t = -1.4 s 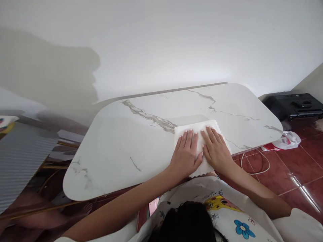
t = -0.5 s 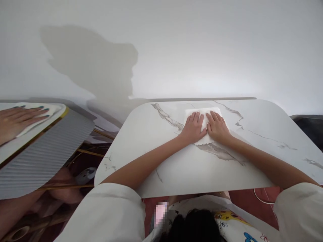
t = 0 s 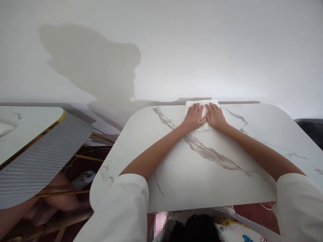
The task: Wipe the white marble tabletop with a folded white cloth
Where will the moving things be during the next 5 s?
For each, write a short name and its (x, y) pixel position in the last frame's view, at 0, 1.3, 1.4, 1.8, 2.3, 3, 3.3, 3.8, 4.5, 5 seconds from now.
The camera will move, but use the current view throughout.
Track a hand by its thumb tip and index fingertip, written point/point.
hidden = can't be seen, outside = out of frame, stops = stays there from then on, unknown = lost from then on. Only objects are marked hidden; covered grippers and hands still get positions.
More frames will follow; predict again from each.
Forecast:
folded white cloth: (203, 114) (200, 177) (200, 179) (193, 164) (181, 131) (177, 110) (177, 110) (179, 118) (181, 156) (174, 182)
left hand: (204, 117)/(202, 107) (201, 185)/(198, 162) (200, 189)/(197, 164) (193, 171)/(191, 151) (182, 135)/(180, 122) (180, 112)/(177, 103) (179, 112)/(177, 103) (179, 122)/(177, 111) (182, 161)/(178, 145) (172, 181)/(171, 164)
right hand: (207, 112)/(206, 105) (205, 177)/(202, 158) (205, 180)/(202, 161) (197, 163)/(194, 148) (183, 130)/(182, 120) (178, 107)/(178, 103) (178, 107)/(178, 103) (182, 117)/(180, 110) (186, 156)/(182, 141) (179, 178)/(175, 161)

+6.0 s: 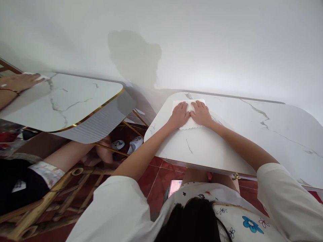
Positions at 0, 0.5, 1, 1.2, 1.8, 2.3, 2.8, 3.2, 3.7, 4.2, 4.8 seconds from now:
folded white cloth: (190, 114) (187, 104) (186, 100) (186, 98) (181, 102) (164, 124) (163, 145) (164, 144) (173, 119) (177, 103) (178, 98)
left hand: (188, 112)/(189, 105) (186, 103)/(186, 97) (184, 97)/(185, 92) (184, 96)/(185, 91) (180, 101)/(180, 95) (163, 124)/(162, 114) (164, 146)/(162, 132) (165, 144)/(163, 132) (172, 118)/(170, 110) (175, 103)/(174, 97) (176, 97)/(176, 93)
right hand: (192, 111)/(191, 105) (189, 102)/(189, 96) (187, 96)/(187, 92) (187, 96)/(187, 91) (183, 100)/(183, 94) (168, 121)/(166, 112) (168, 142)/(165, 129) (169, 141)/(166, 129) (175, 116)/(174, 107) (178, 101)/(177, 95) (179, 96)/(178, 90)

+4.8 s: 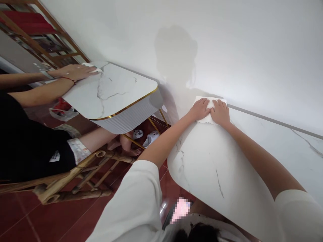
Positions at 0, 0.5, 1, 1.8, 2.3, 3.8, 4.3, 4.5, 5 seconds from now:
folded white cloth: (210, 110) (207, 115) (203, 128) (201, 165) (215, 141) (226, 116) (228, 126) (227, 132) (226, 149)
left hand: (209, 109)/(210, 103) (207, 115)/(206, 106) (202, 128)/(202, 117) (200, 165)/(200, 148) (214, 141)/(215, 128) (225, 115)/(226, 107) (226, 125)/(227, 116) (227, 132)/(227, 121) (226, 149)/(226, 135)
right hand: (213, 108)/(213, 101) (211, 114)/(211, 105) (207, 127)/(207, 117) (206, 164)/(206, 146) (220, 139)/(219, 127) (231, 115)/(231, 107) (233, 126)/(233, 116) (232, 131)/(233, 121) (232, 149)/(232, 135)

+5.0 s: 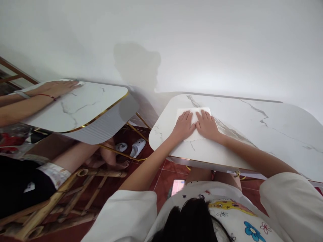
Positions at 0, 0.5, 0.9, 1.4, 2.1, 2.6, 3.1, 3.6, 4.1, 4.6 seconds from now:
folded white cloth: (195, 124) (200, 138) (201, 149) (202, 144) (208, 121) (209, 110) (211, 104) (213, 109) (220, 123) (225, 135)
left hand: (194, 123)/(192, 114) (199, 138)/(197, 126) (201, 148)/(201, 134) (202, 144)/(201, 131) (207, 120)/(207, 112) (209, 108)/(208, 101) (210, 103)/(210, 97) (213, 108)/(212, 101) (220, 123)/(218, 114) (225, 136)/(223, 124)
right hand: (198, 121)/(197, 112) (203, 136)/(202, 125) (205, 147)/(204, 133) (206, 143)/(205, 130) (210, 119)/(210, 111) (212, 107)/(211, 101) (213, 102)/(213, 96) (216, 107)/(216, 100) (223, 122)/(222, 113) (229, 134)/(228, 124)

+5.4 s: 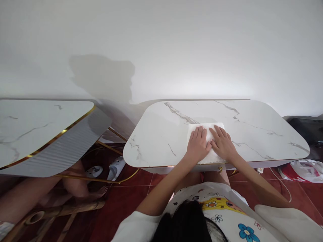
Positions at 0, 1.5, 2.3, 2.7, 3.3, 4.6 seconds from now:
folded white cloth: (208, 143) (209, 114) (208, 106) (213, 112) (221, 125) (232, 137)
left hand: (207, 142)/(205, 130) (207, 110)/(208, 107) (207, 104)/(206, 100) (212, 110)/(210, 105) (222, 123)/(219, 116) (235, 134)/(230, 126)
right hand: (212, 140)/(210, 129) (212, 111)/(211, 105) (211, 105)/(210, 100) (216, 109)/(214, 104) (226, 123)/(223, 115) (238, 135)/(234, 126)

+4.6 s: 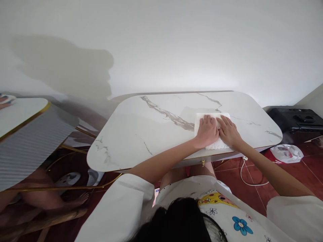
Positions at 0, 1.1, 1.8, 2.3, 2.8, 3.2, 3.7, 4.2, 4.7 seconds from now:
folded white cloth: (214, 130) (210, 103) (210, 100) (215, 106) (222, 120) (229, 129) (235, 136) (232, 121) (227, 107)
left hand: (216, 128)/(213, 120) (211, 101)/(209, 95) (211, 97)/(209, 92) (217, 104)/(214, 98) (225, 117)/(221, 109) (233, 127)/(229, 117) (241, 135)/(236, 122) (237, 120)/(233, 111) (231, 105)/(228, 98)
right hand: (220, 128)/(217, 119) (215, 101)/(212, 96) (214, 97)/(212, 92) (220, 104)/(217, 98) (228, 117)/(224, 109) (236, 127)/(232, 117) (243, 133)/(238, 123) (239, 119)/(235, 111) (233, 105)/(230, 99)

